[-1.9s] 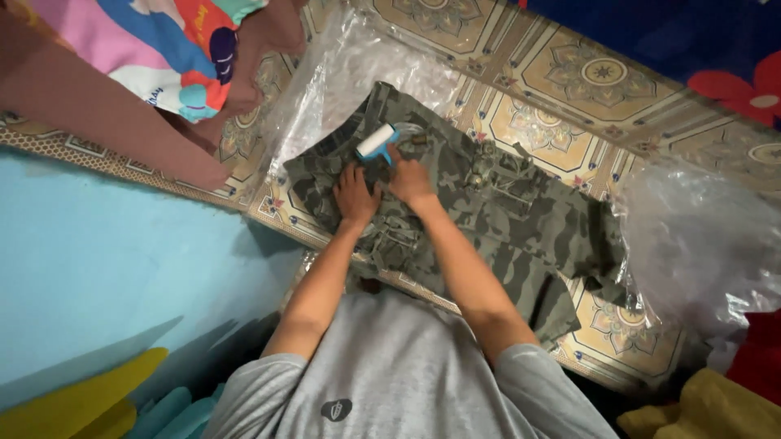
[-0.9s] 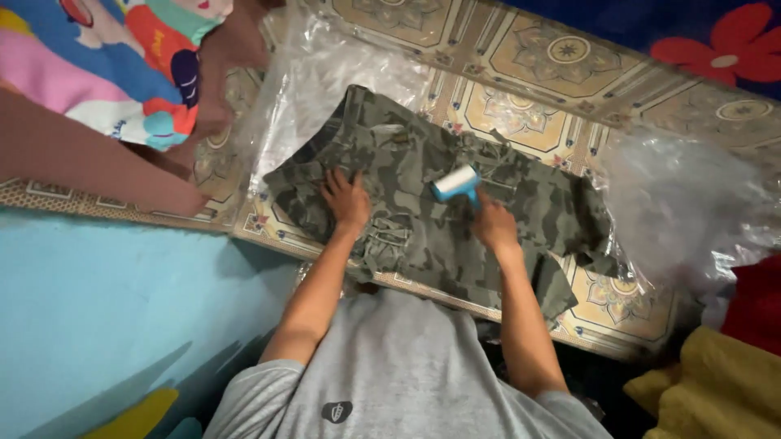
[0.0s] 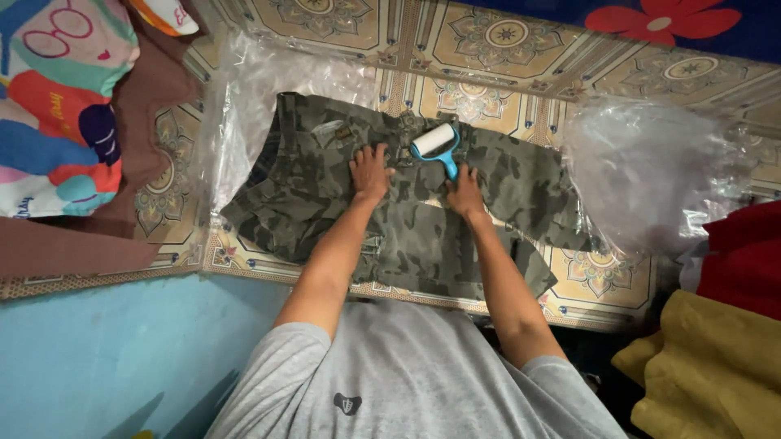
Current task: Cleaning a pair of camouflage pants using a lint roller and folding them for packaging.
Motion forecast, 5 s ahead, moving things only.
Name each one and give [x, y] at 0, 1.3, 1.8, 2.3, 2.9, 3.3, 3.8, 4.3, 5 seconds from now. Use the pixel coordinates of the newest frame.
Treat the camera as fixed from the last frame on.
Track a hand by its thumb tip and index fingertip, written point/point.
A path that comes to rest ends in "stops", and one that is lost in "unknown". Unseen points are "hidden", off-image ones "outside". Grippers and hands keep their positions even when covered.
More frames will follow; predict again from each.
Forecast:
blue and white lint roller: [438, 146] [479, 198] [496, 199] [501, 194] [505, 196] [506, 215] [485, 226] [460, 242] [487, 208]
green camouflage cargo pants: [403, 201] [395, 184] [403, 182] [400, 174] stops
left hand: [393, 169]/[385, 146] [392, 199]/[390, 193] [406, 190]/[404, 180] [386, 227]/[399, 190] [433, 241]/[440, 214] [430, 245]/[439, 216] [431, 245]/[437, 217] [428, 239]/[440, 214] [431, 242]/[432, 206]
right hand: [449, 180]/[460, 168] [481, 231]/[496, 226] [508, 227]/[523, 220] [520, 225]/[529, 216] [504, 223]/[515, 224] [493, 219]/[486, 219] [475, 217]/[468, 216] [450, 231]/[440, 229] [476, 211]/[461, 220]

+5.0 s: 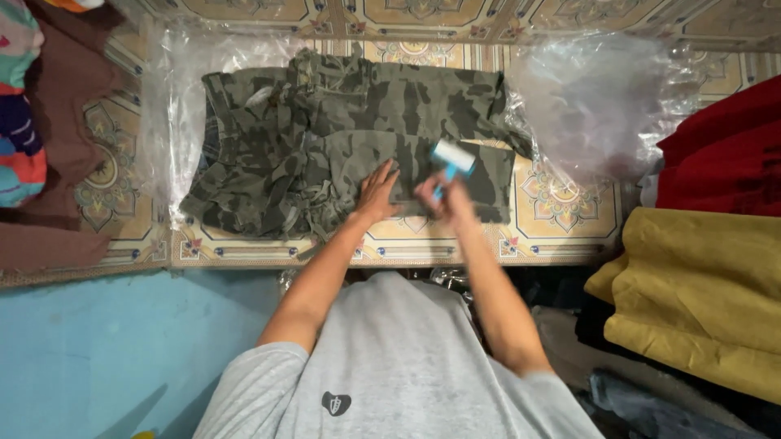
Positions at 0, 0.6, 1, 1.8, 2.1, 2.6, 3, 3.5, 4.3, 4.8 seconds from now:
blue and white lint roller: [450, 162] [452, 142] [468, 140] [436, 184] [433, 161] [437, 151] [464, 173] [408, 178] [419, 167] [448, 165]
green camouflage cargo pants: [358, 141] [359, 145] [354, 146] [362, 145] [364, 144] [364, 148] [365, 146] [370, 145] [367, 141] [374, 144]
left hand: [403, 207]/[398, 170] [385, 191]/[380, 162] [386, 192]/[381, 161] [366, 194]/[361, 160] [371, 197]/[366, 167] [360, 179]/[346, 162] [379, 198]/[366, 162] [351, 184]/[349, 166] [356, 193]/[336, 165] [366, 191]/[356, 158]
right hand: [440, 167]/[427, 179] [458, 172]/[462, 164] [475, 170]/[478, 167] [454, 195]/[447, 182] [449, 154]/[447, 149] [457, 201]/[456, 165] [507, 206]/[489, 173] [434, 202]/[420, 178] [462, 200]/[444, 167] [490, 197]/[475, 163]

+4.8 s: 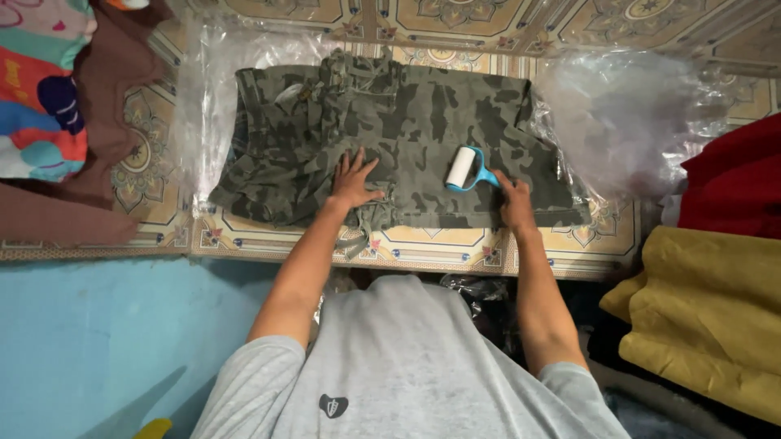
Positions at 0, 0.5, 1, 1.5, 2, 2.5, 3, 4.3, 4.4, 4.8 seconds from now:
blue and white lint roller: [467, 171] [378, 158] [446, 196] [391, 164] [453, 171] [360, 139] [468, 184] [341, 190] [373, 181] [299, 157]
green camouflage cargo pants: [395, 146] [396, 147] [389, 144] [390, 141] [412, 147] [415, 150] [408, 147] [387, 149] stops
left hand: [384, 192]/[376, 158] [345, 178]/[344, 156] [324, 166]/[325, 156] [330, 166]/[332, 151] [353, 175]/[342, 153] [367, 202]/[353, 180] [347, 188]/[348, 182] [292, 203]/[300, 197] [297, 207]/[302, 198] [310, 212]/[304, 198]
right hand: [508, 205]/[495, 170] [397, 183]/[390, 164] [482, 206]/[478, 198] [422, 180]/[420, 173] [484, 191]/[483, 183] [386, 157]/[374, 141] [506, 184]/[497, 179] [372, 195]/[364, 189] [402, 182]/[400, 181] [325, 181]/[311, 159]

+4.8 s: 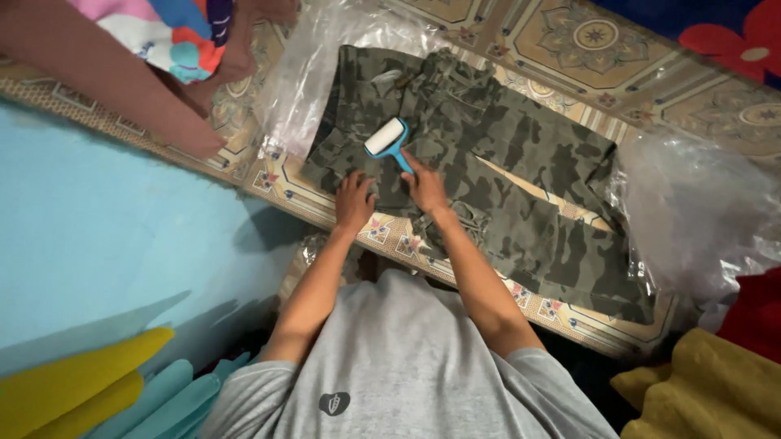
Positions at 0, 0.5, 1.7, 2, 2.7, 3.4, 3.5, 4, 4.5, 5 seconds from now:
blue and white lint roller: [389, 141] [401, 156] [403, 182] [430, 170] [506, 181] [530, 207] [525, 194] [502, 153] [491, 179] [503, 189]
green camouflage cargo pants: [473, 165] [474, 164] [468, 160] [466, 162] [481, 172] [468, 165] [467, 163] [468, 165] [457, 167] [456, 177]
left hand: [374, 195]/[373, 180] [367, 191]/[369, 182] [331, 184]/[314, 167] [332, 170]/[315, 157] [422, 245]/[433, 210] [386, 157]/[379, 138] [387, 167]/[381, 138] [431, 209]/[446, 187] [438, 188]/[452, 168] [445, 187]/[443, 179]
right hand: [403, 172]/[400, 148] [428, 173]/[417, 157] [442, 194]/[427, 180] [460, 190]/[456, 175] [509, 214]/[517, 212] [516, 249]/[530, 241] [516, 236]/[527, 223] [505, 195]/[515, 185] [488, 214]/[495, 210] [498, 223]/[520, 211]

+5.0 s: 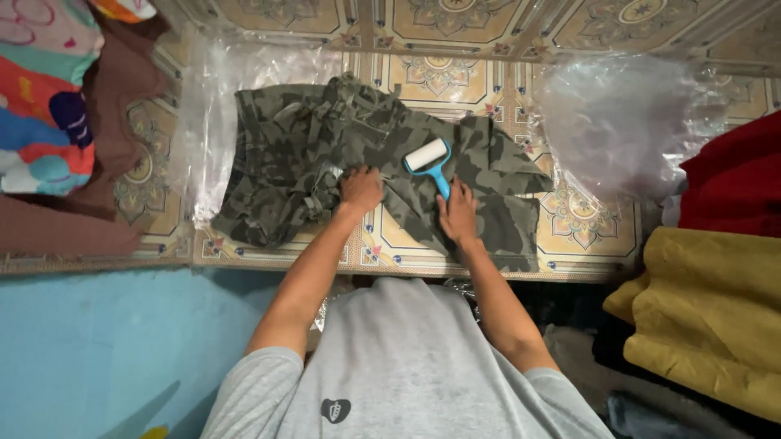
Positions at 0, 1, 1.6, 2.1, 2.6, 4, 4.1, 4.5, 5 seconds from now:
blue and white lint roller: [430, 161] [434, 153] [446, 133] [490, 125] [459, 153] [482, 128] [472, 138] [473, 156] [511, 134]
green camouflage cargo pants: [384, 168] [380, 155] [378, 163] [381, 163] [379, 154] [373, 151] [374, 151] [373, 156] [369, 162]
left hand: [379, 181]/[376, 174] [304, 130]/[283, 125] [388, 159]/[383, 135] [383, 215]/[391, 197] [393, 161]/[391, 145] [405, 172]/[395, 152] [400, 175]/[391, 154] [375, 189]/[379, 166] [360, 190]/[362, 174]
right hand: [439, 194]/[455, 174] [443, 187]/[451, 172] [459, 159]/[469, 148] [485, 161]/[496, 161] [443, 209]/[462, 191] [474, 168]/[492, 150] [464, 174]/[485, 163] [466, 183]/[481, 180] [503, 163]/[519, 155]

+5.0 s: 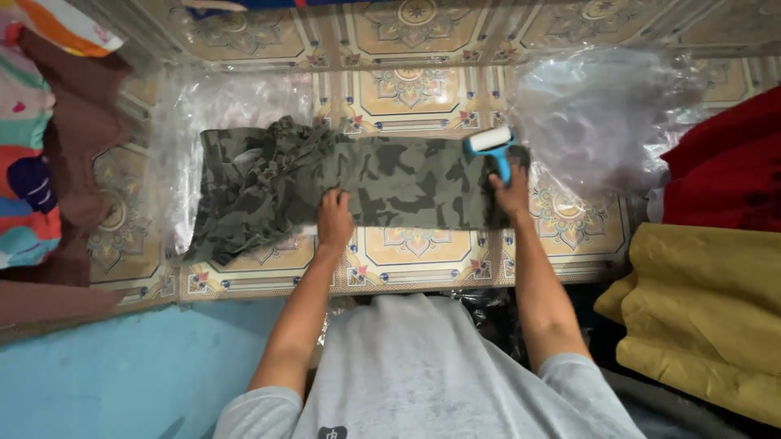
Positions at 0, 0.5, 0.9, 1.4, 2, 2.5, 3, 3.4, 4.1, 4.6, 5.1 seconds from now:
blue and white lint roller: [493, 146] [488, 147] [524, 140] [482, 172] [517, 159] [502, 211] [438, 226] [451, 165] [466, 200] [469, 177] [386, 153]
left hand: [346, 213]/[347, 198] [368, 175]/[371, 145] [381, 157]/[381, 152] [431, 226]/[422, 201] [422, 227]/[424, 227] [396, 222]/[390, 206] [393, 221]/[384, 204] [393, 219]/[385, 202] [391, 220]/[384, 202] [386, 218]/[381, 203] [338, 216]/[337, 204]
right hand: [488, 176]/[504, 166] [493, 188]/[503, 167] [532, 189]/[539, 168] [485, 204]/[493, 175] [513, 182]/[524, 160] [527, 231]/[511, 210] [449, 224]/[454, 211] [436, 188]/[455, 168] [453, 190]/[458, 188] [464, 187]/[484, 178] [407, 174]/[407, 169]

